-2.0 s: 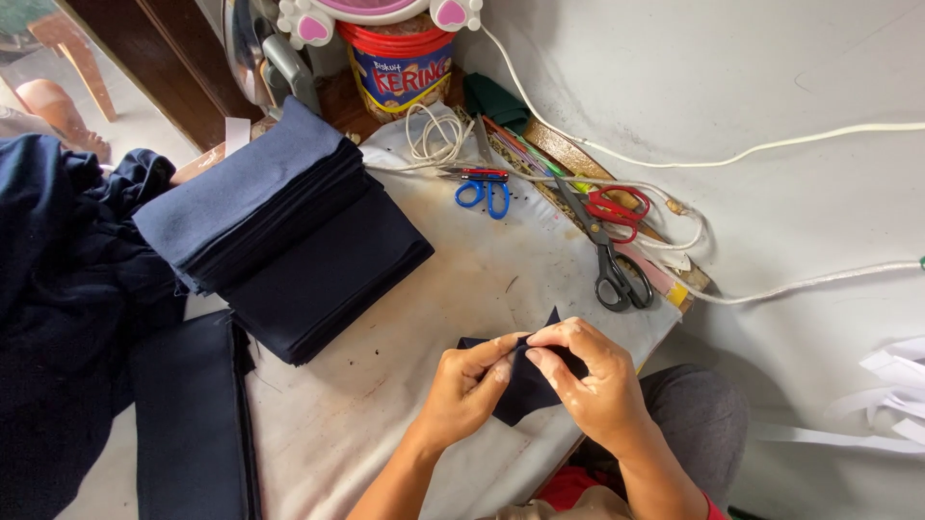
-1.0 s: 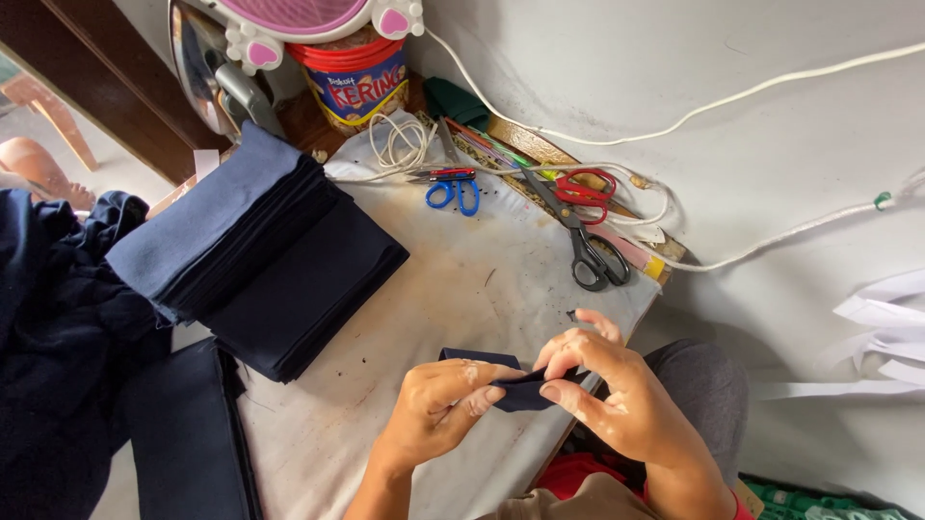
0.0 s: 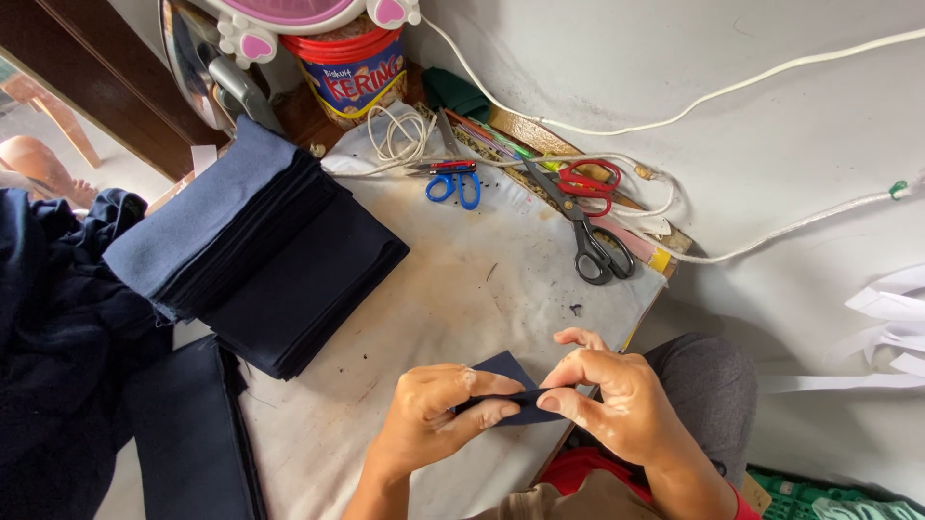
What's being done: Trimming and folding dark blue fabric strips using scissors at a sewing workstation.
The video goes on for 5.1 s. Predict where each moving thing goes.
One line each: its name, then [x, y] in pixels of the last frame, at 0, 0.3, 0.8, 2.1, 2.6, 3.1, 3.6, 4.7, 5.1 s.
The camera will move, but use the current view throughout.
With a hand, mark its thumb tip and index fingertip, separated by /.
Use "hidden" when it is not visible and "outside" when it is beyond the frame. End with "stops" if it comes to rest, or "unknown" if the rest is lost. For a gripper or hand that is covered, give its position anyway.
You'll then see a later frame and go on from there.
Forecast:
folded dark blue fabric strip: [520, 397] [470, 366] [458, 328] [437, 320] [435, 319] [434, 318] [433, 317] [465, 343] [292, 287]
large black scissors: [580, 221] [580, 221] [580, 221] [598, 296] [565, 376] [559, 375] [558, 377] [538, 260] [538, 260]
left hand: [511, 407]/[504, 382] [417, 322]/[417, 317] [382, 309]/[379, 308] [509, 333]/[506, 321] [508, 343]/[512, 336] [495, 352]/[507, 343] [500, 349]/[507, 341] [414, 378]/[408, 347] [239, 331]/[218, 323]
right hand: [541, 396]/[552, 400] [514, 376]/[504, 366] [526, 324]/[526, 307] [617, 345]/[611, 328] [564, 456]/[595, 424] [559, 452]/[588, 408] [557, 453]/[593, 425] [507, 298]/[502, 284] [346, 214]/[340, 204]

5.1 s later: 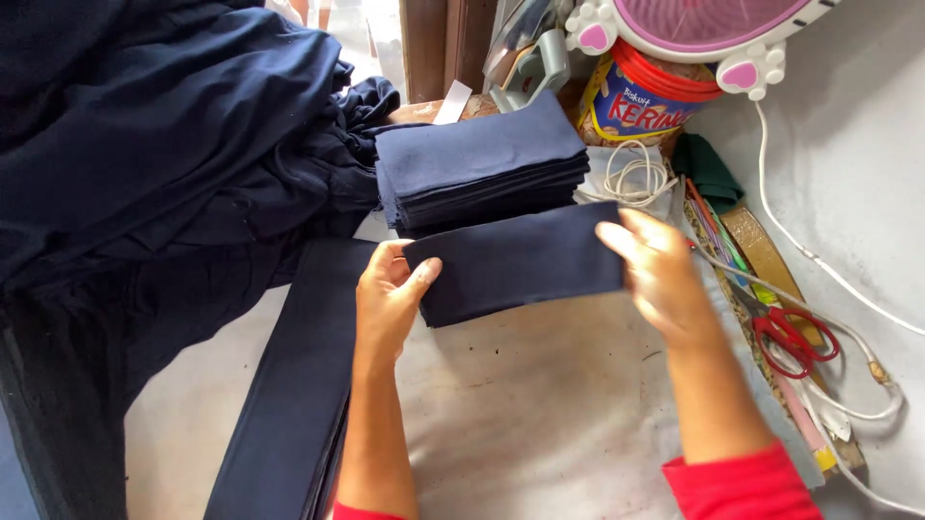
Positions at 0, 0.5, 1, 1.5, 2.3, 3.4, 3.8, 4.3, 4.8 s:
long dark blue fabric strip: [293, 387] [293, 387] [275, 424] [278, 423] [293, 421] [601, 344] [725, 198] [646, 367] [770, 378]
left hand: [439, 264]/[421, 245] [502, 269]/[496, 278] [597, 353]/[585, 346] [594, 349]/[587, 344] [577, 328]/[575, 324] [562, 341]/[576, 362] [602, 353]/[615, 381] [579, 320]/[625, 350] [726, 240]/[708, 220]
right hand: [601, 230]/[599, 217] [557, 219]/[574, 207] [360, 350]/[341, 344] [355, 341]/[356, 348] [370, 272]/[376, 250] [831, 292]/[847, 273] outside [731, 487]/[693, 464] outside

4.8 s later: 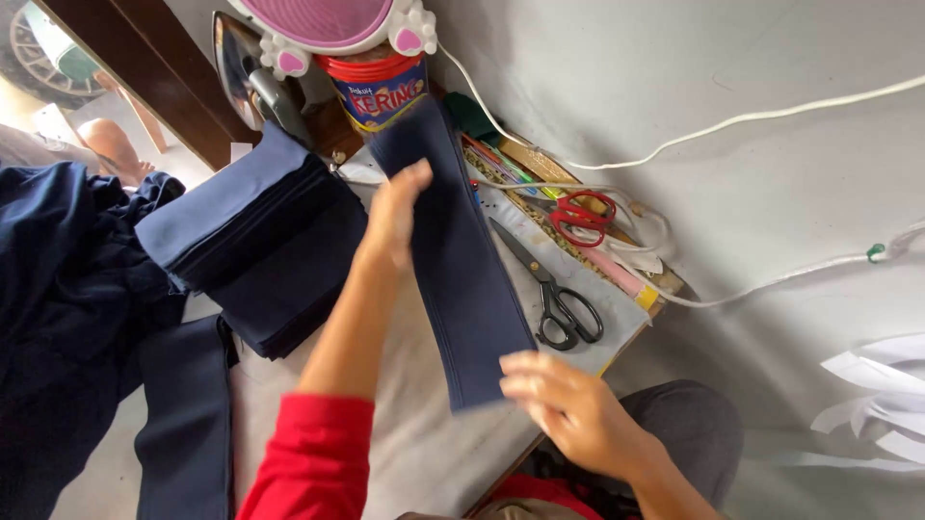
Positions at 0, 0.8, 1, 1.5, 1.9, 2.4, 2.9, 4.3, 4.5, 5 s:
large black scissors: [546, 282] [546, 282] [546, 282] [546, 282] [546, 282] [546, 282] [545, 288] [523, 399] stops
long dark blue fabric strip: [458, 260] [457, 275] [457, 273] [456, 278] [460, 278] [434, 233] [447, 242] stops
left hand: [424, 171]/[424, 161] [464, 348]/[467, 326] [464, 360]/[477, 348] [455, 360]/[471, 349] [460, 364]/[476, 348] [466, 342]/[476, 319] [473, 334]/[470, 291] stops
right hand: [528, 395]/[504, 391] [493, 301]/[486, 302] [489, 222]/[485, 217] [476, 192]/[488, 188] [469, 184]/[482, 180] [520, 255]/[521, 243] [554, 342]/[567, 322] [512, 463]/[510, 464] [509, 460]/[511, 468] [519, 453]/[524, 474]

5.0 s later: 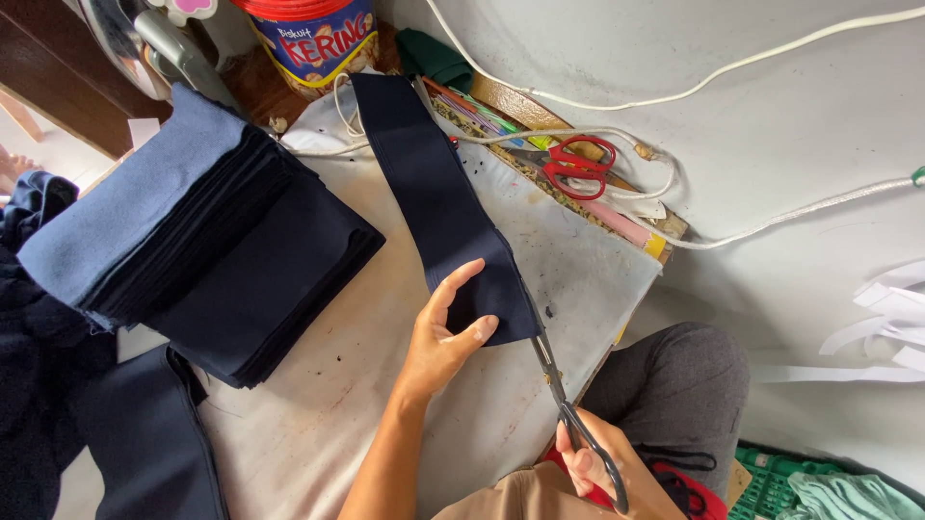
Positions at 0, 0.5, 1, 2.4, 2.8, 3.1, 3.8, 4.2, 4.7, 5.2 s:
large black scissors: [555, 381] [555, 382] [547, 363] [515, 344] [518, 342] [519, 343] [513, 339] [514, 341] [504, 345] [501, 351]
long dark blue fabric strip: [439, 211] [440, 210] [441, 213] [436, 210] [438, 212] [437, 212] [454, 231] [454, 231] [448, 233] [450, 243]
left hand: [489, 320]/[483, 268] [488, 319]/[481, 265] [493, 325]/[482, 265] [490, 317]/[466, 253] [491, 318]/[467, 253] [490, 317]/[467, 254] [488, 323]/[472, 255] [489, 322]/[472, 254] [467, 308]/[462, 262] [460, 322]/[445, 248]
right hand: [570, 445]/[567, 458] [559, 438]/[577, 462] [551, 425]/[550, 435] [547, 393]/[537, 415] [537, 393]/[542, 421] [528, 392]/[549, 424] [544, 382]/[526, 403] [530, 378]/[538, 410] [526, 391]/[526, 410] [532, 395]/[520, 413]

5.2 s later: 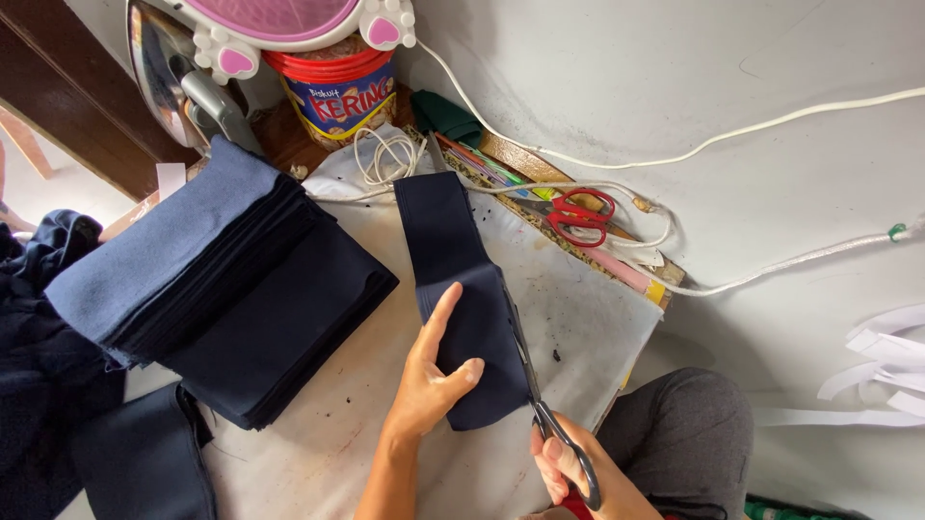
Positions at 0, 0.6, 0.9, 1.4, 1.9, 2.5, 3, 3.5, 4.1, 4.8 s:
large black scissors: [533, 390] [538, 391] [535, 388] [531, 381] [532, 381] [535, 388] [535, 387] [525, 412] [527, 402] [520, 415]
long dark blue fabric strip: [465, 286] [470, 285] [471, 286] [471, 285] [471, 286] [477, 297] [476, 298] [462, 327] [459, 324] [450, 344]
left hand: [475, 364]/[461, 290] [480, 370]/[474, 293] [479, 345]/[467, 295] [484, 361]/[465, 289] [485, 357]/[466, 290] [484, 362]/[466, 288] [485, 354]/[464, 288] [467, 369]/[440, 315] [478, 394]/[449, 322] [454, 382]/[434, 324]
right hand: [547, 437]/[533, 457] [533, 425]/[550, 458] [528, 437]/[548, 464] [540, 429]/[530, 449] [528, 425]/[538, 457] [543, 425]/[529, 450] [527, 423]/[540, 456] [528, 458]/[547, 489] [537, 461]/[540, 481] [532, 475]/[528, 489]

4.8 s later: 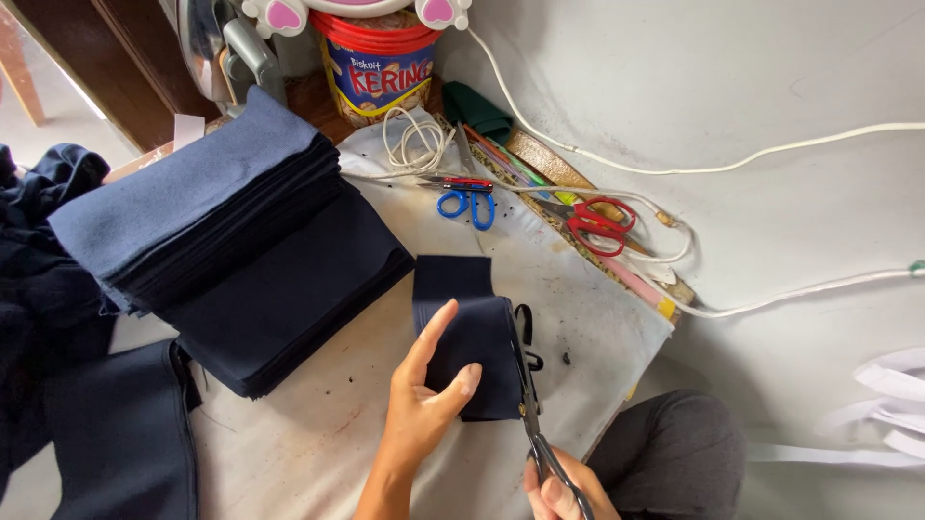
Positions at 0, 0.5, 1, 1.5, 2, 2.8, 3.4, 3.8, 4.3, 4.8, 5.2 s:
long dark blue fabric strip: [471, 329] [468, 337] [478, 335] [479, 337] [487, 345] [488, 348] [494, 358] [493, 359] stops
left hand: [472, 369]/[456, 308] [466, 371]/[444, 298] [474, 378]/[460, 301] [475, 363]/[455, 303] [486, 387]/[467, 301] [486, 385]/[467, 300] [487, 394]/[479, 308] [485, 394]/[479, 308] [484, 381]/[471, 305] [490, 390]/[476, 305] [485, 366]/[467, 306]
right hand: [540, 475]/[530, 491] [547, 478]/[528, 489] [540, 462]/[530, 480] [524, 463]/[546, 501] [550, 468]/[530, 478] [530, 459]/[546, 496] [553, 470]/[534, 486] [532, 461]/[548, 492] [545, 474]/[533, 493] [539, 463]/[542, 489] [531, 468]/[542, 501]

